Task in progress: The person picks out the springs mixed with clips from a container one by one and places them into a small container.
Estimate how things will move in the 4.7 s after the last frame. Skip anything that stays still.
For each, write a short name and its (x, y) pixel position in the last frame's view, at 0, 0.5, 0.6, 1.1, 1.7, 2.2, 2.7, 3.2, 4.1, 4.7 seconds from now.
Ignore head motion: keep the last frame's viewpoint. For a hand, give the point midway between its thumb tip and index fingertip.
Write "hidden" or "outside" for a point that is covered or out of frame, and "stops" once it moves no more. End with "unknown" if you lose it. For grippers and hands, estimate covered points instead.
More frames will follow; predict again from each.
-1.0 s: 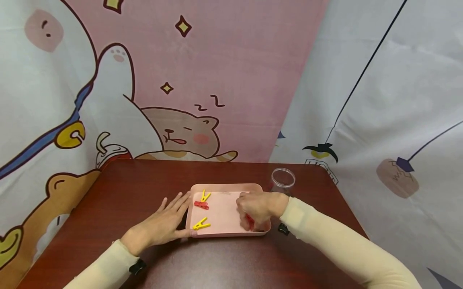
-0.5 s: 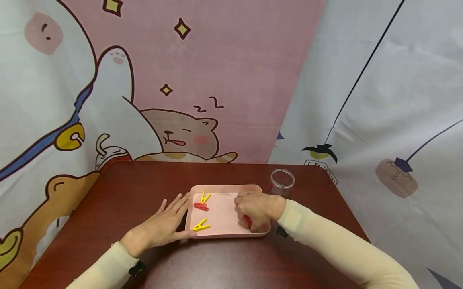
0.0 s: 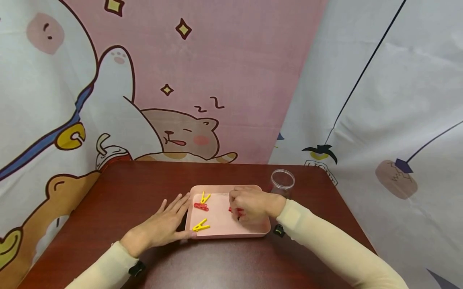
small dark green spring: hidden (233, 204) (234, 203) (239, 196) (249, 192) (262, 185) (276, 179) (282, 176) (281, 198) (281, 198)
right hand: (244, 220) (237, 208) (237, 207) (241, 201) (253, 196) (266, 189) (281, 182) (286, 178) stops

